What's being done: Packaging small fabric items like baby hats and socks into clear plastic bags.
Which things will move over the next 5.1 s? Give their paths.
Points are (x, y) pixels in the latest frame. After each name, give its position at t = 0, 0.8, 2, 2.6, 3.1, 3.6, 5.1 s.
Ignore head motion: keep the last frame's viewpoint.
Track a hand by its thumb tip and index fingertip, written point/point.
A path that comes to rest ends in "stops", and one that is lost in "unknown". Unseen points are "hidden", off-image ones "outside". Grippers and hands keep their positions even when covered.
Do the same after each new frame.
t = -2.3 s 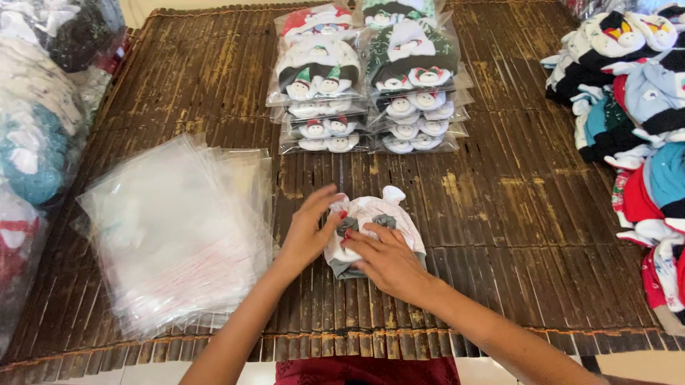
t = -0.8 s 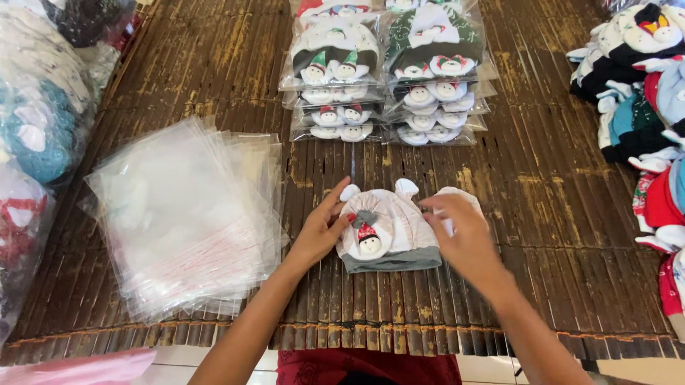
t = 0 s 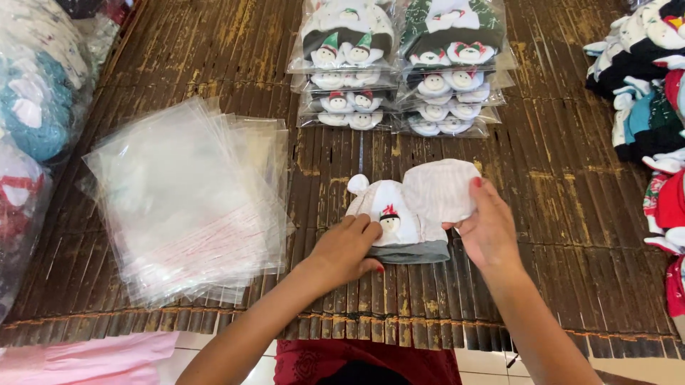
baby bootie with snowman face: (362, 246) (393, 254) (385, 258) (389, 258) stops
baby bootie with snowman face: (441, 190) (476, 212) stops
left hand: (377, 266)/(375, 234) (382, 231)/(381, 228) (360, 257)/(376, 231) (375, 263)/(376, 231) (374, 267)/(380, 235) (361, 257)/(369, 248) (375, 251)/(369, 247)
right hand: (476, 179)/(466, 181) (394, 261)/(396, 245) (391, 264)/(384, 251) (388, 262)/(393, 244) (392, 270)/(392, 260) (400, 258)/(402, 251) (447, 250)/(443, 251)

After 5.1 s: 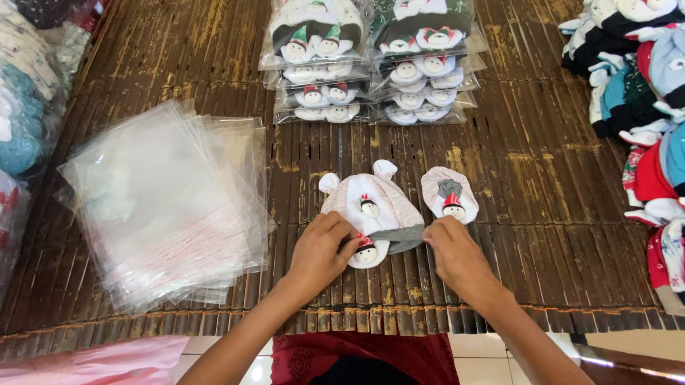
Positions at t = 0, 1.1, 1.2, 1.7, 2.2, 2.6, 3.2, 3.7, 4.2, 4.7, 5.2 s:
baby bootie with snowman face: (449, 197) (447, 190) (456, 188) (389, 257) (411, 237) (410, 247) (409, 249) (407, 249) (409, 250) hidden hidden
left hand: (358, 243)/(351, 240) (387, 235)/(395, 228) (390, 231)/(393, 229) (391, 223)/(389, 220) (402, 230)/(401, 223) (391, 243)/(402, 221) (397, 251)/(408, 211) (395, 250)/(400, 227) (391, 252)/(396, 235) (349, 247)/(349, 240) (352, 257)/(354, 238)
right hand: (429, 237)/(426, 238) (458, 213)/(446, 195) (466, 202)/(458, 192) (403, 281)/(385, 260) (408, 258)/(405, 242) (446, 256)/(425, 240) (413, 249)/(422, 241) (414, 250)/(411, 245) (429, 227)/(427, 224) (378, 255)/(378, 253) (378, 258)/(376, 250)

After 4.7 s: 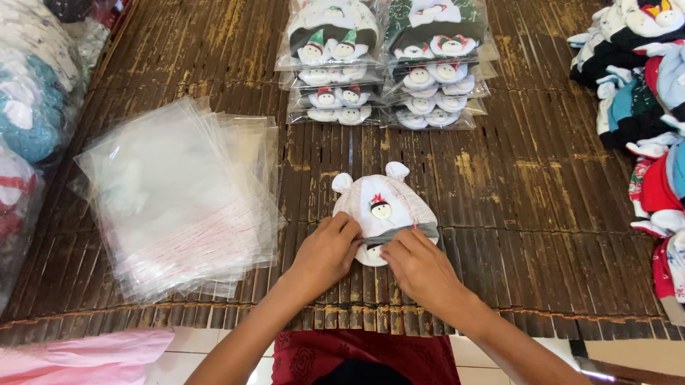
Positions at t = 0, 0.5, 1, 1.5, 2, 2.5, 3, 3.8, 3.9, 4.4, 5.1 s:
clear plastic bag: (171, 196) (171, 196) (171, 196) (171, 196) (171, 196) (171, 196) (166, 196) (338, 191) (339, 194) (344, 199) (324, 188)
left hand: (356, 245)/(356, 238) (359, 255)/(362, 237) (349, 254)/(354, 254) (376, 250)/(373, 243) (366, 239)/(367, 225) (244, 236)/(236, 213) (205, 223)/(210, 218) (389, 232)/(398, 238) (389, 233)/(397, 235) (388, 239)/(407, 221) (356, 215)/(359, 207)
right hand: (385, 254)/(384, 253) (384, 257)/(383, 249) (383, 232)/(376, 222) (422, 239)/(413, 227) (415, 236)/(415, 224) (430, 221)/(421, 217) (426, 222)/(418, 220) (408, 242)/(407, 213) (406, 239)/(406, 218) (406, 230)/(402, 222) (426, 204)/(437, 198)

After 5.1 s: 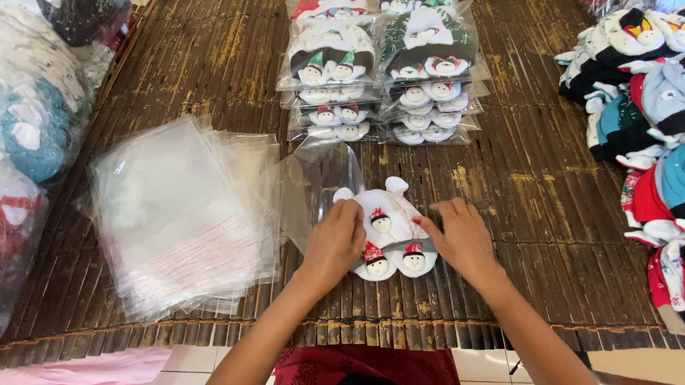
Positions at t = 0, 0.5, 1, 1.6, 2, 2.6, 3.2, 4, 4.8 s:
pale pink baby hat with ears: (381, 222) (383, 218) (436, 259) (397, 254) (399, 262) (395, 253) (389, 250) (383, 226) (374, 213)
baby bootie with snowman face: (376, 264) (379, 264) (449, 310) (409, 297) (401, 306) (399, 299) (404, 296) hidden (370, 250)
baby bootie with snowman face: (414, 260) (413, 258) (489, 299) (437, 287) (437, 279) (437, 267) (430, 264) (421, 260) (404, 243)
clear plastic bag: (324, 203) (328, 203) (337, 203) (339, 204) (340, 203) (351, 208) (353, 211) (367, 212) (363, 210)
left hand: (356, 228)/(358, 220) (368, 245)/(369, 231) (364, 225)/(372, 226) (371, 221)/(373, 230) (377, 211)/(388, 204) (409, 240)/(425, 218) (400, 245)/(401, 213) (419, 281)/(419, 232) (361, 270)/(356, 225)
right hand: (424, 216)/(434, 210) (382, 226)/(398, 219) (461, 266)/(454, 224) (408, 249)/(417, 211) (376, 276)/(364, 245) (375, 278)/(373, 243) (413, 263)/(411, 262) (424, 238)/(432, 226) (408, 263)/(410, 207)

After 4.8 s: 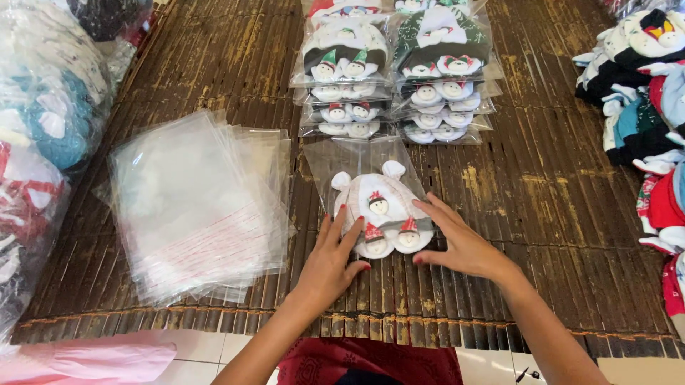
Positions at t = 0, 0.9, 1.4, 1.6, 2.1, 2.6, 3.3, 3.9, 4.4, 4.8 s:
pale pink baby hat with ears: (380, 206) (383, 216) (383, 215) (378, 205) (374, 190) (374, 188) (376, 180) (371, 190) (376, 184) (377, 181)
baby bootie with snowman face: (375, 243) (371, 253) (369, 249) (369, 237) (365, 221) (367, 220) (366, 195) (363, 222) (367, 215) (367, 211)
baby bootie with snowman face: (409, 237) (404, 256) (406, 250) (403, 236) (397, 220) (399, 219) (401, 195) (394, 220) (398, 214) (397, 210)
clear plastic bag: (369, 203) (381, 222) (380, 222) (381, 220) (378, 217) (378, 217) (378, 188) (373, 199) (376, 194) (375, 190)
left hand: (366, 264)/(362, 220) (350, 270)/(359, 254) (374, 273)/(388, 248) (372, 274)/(390, 254) (384, 306)/(380, 265) (334, 234)/(331, 237) (319, 213)/(320, 214) (327, 221)/(327, 226) (335, 209)/(327, 208) (341, 207)/(331, 195)
right hand: (413, 259)/(417, 203) (418, 272)/(422, 265) (380, 308)/(381, 273) (377, 280)/(371, 239) (382, 300)/(370, 250) (438, 221)/(437, 232) (445, 203)/(440, 202) (432, 220)/(430, 228) (431, 218)/(430, 217) (425, 211)/(438, 183)

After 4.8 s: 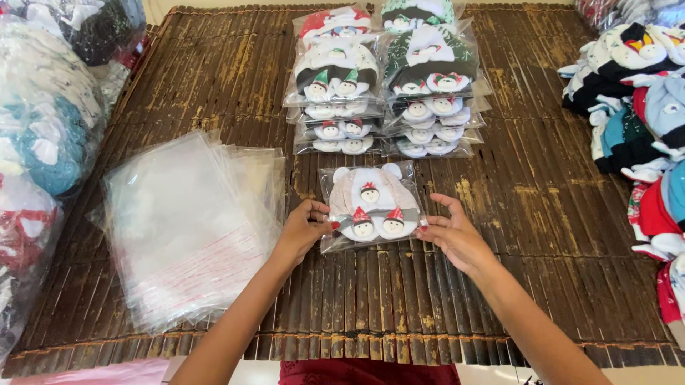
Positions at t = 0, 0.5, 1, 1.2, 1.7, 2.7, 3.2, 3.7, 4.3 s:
pale pink baby hat with ears: (371, 197) (371, 201) (331, 23) (333, 39) (343, 45) (339, 49) (342, 35) (348, 5) (349, 2)
baby bootie with snowman face: (363, 227) (361, 244) (315, 65) (315, 67) (324, 72) (321, 74) (325, 62) (331, 31) (332, 21)
baby bootie with snowman face: (393, 225) (392, 243) (349, 67) (346, 69) (354, 69) (352, 75) (354, 63) (356, 32) (356, 23)
clear plastic bag: (370, 205) (371, 213) (331, 34) (332, 48) (342, 52) (337, 57) (341, 43) (347, 13) (348, 8)
stack of bagged hat sets with cream hat: (336, 102) (336, 102) (336, 102) (336, 102) (336, 102) (336, 102) (339, 89) (343, 57) (345, 50)
stack of bagged hat sets with dark green hat: (430, 95) (430, 95) (430, 95) (430, 95) (430, 95) (428, 97) (426, 83) (427, 53) (420, 45)
stack of bagged hat sets with red hat: (334, 24) (334, 24) (334, 24) (334, 24) (334, 24) (334, 24) (333, 12) outside hidden
stack of bagged hat sets with mint green hat: (417, 14) (417, 14) (417, 14) (417, 14) (417, 14) (417, 14) (419, 2) outside outside
left hand: (337, 224)/(327, 211) (336, 233)/(327, 218) (286, 55)/(270, 29) (293, 65)/(290, 50) (306, 72)/(266, 52) (339, 115)/(312, 143) (347, 100)/(317, 124) (354, 70)/(323, 91) (356, 78)/(325, 93)
right hand: (421, 225)/(433, 196) (418, 240)/(411, 217) (382, 66)/(369, 36) (380, 68)/(366, 45) (424, 78)/(413, 61) (422, 120)/(453, 143) (421, 107)/(452, 129) (418, 76)/(448, 99) (416, 83)/(440, 94)

